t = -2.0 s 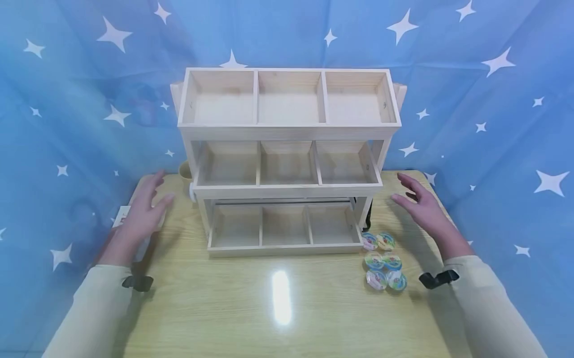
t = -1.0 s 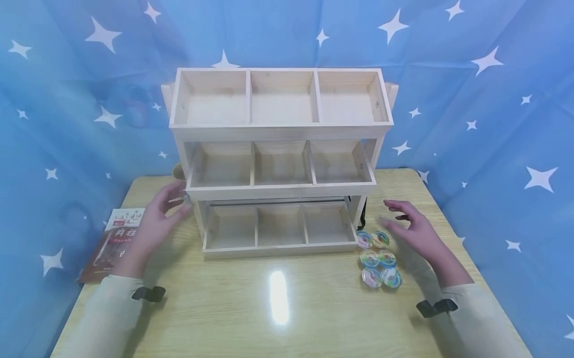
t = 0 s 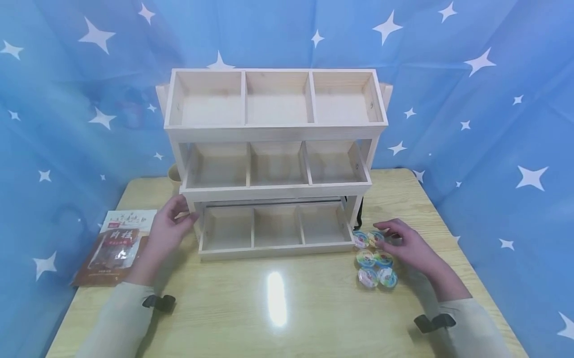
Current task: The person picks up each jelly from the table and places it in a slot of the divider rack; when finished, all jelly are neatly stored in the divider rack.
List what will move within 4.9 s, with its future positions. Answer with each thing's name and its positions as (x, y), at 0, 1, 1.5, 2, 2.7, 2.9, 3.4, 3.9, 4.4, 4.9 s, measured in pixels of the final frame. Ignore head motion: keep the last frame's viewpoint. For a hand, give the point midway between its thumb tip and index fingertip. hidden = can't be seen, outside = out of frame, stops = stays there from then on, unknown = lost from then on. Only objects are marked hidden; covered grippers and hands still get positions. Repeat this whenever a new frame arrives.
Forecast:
yellow jelly cup: (377, 239) (376, 237) (380, 233) (373, 225) (305, 227) (288, 223) (260, 223) (237, 227) (222, 230) (217, 232)
right hand: (383, 236) (378, 237) (384, 232) (377, 226) (309, 227) (292, 224) (263, 225) (240, 229) (223, 234) (219, 236)

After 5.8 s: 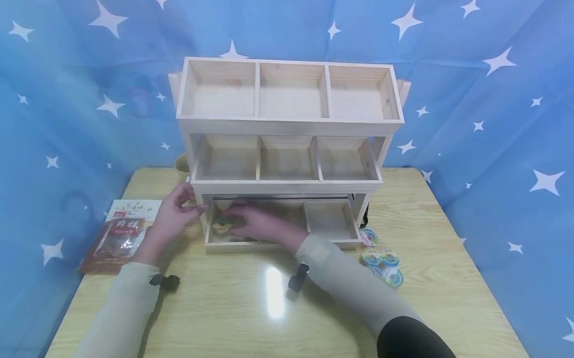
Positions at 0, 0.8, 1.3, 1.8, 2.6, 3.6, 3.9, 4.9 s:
yellow jelly cup with blue-green lid: (389, 259) (389, 259) (389, 259) (389, 259) (389, 259) (389, 255) (389, 254) (370, 235)
right hand: (232, 226) (301, 230) (351, 235) (381, 246) (392, 256) (392, 255) (391, 254) (373, 236)

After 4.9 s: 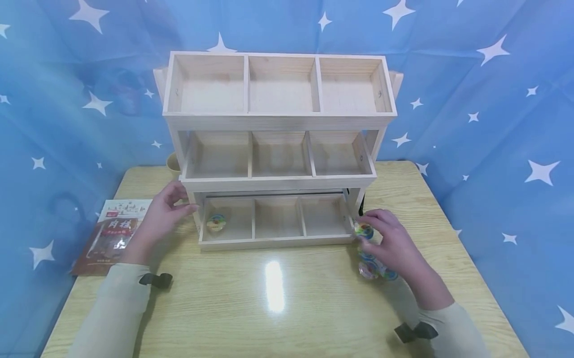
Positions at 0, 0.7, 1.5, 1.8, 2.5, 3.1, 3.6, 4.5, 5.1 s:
yellow jelly cup with blue-green lid: (364, 231) (308, 226) (258, 220) (245, 219) (235, 223) stops
right hand: (367, 231) (311, 226) (259, 222) (247, 222) (237, 228) (235, 229) (236, 228) (323, 233) (374, 243)

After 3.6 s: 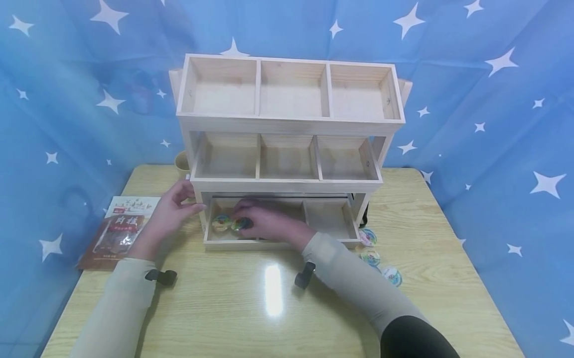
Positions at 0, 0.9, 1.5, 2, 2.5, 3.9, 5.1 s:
pale pink jelly cup with blue lid: (392, 276) (392, 276) (392, 276) (392, 276) (392, 274) (368, 237) (285, 220)
right hand: (241, 229) (327, 236) (378, 249) (389, 265) (393, 275) (373, 241) (290, 225)

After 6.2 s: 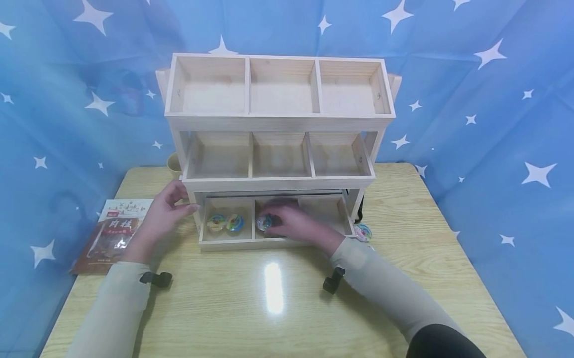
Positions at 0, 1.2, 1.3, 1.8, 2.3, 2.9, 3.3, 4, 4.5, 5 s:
pink jelly cup: (367, 269) (367, 269) (367, 269) (367, 269) (367, 269) (367, 270) (367, 269) (366, 266) (344, 249) (313, 228)
right hand: (268, 226) (301, 227) (310, 229) (350, 252) (369, 265) (371, 273) (371, 273) (371, 269) (349, 252) (319, 232)

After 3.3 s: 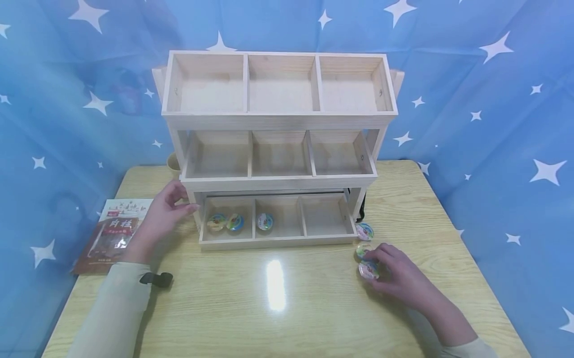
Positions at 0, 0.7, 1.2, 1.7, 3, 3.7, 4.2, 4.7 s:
pink jelly cup: (369, 270) (368, 266) (345, 249) (314, 227) (283, 221) stops
right hand: (373, 273) (373, 269) (350, 252) (320, 231) (287, 223) (288, 222) (302, 218) (343, 226)

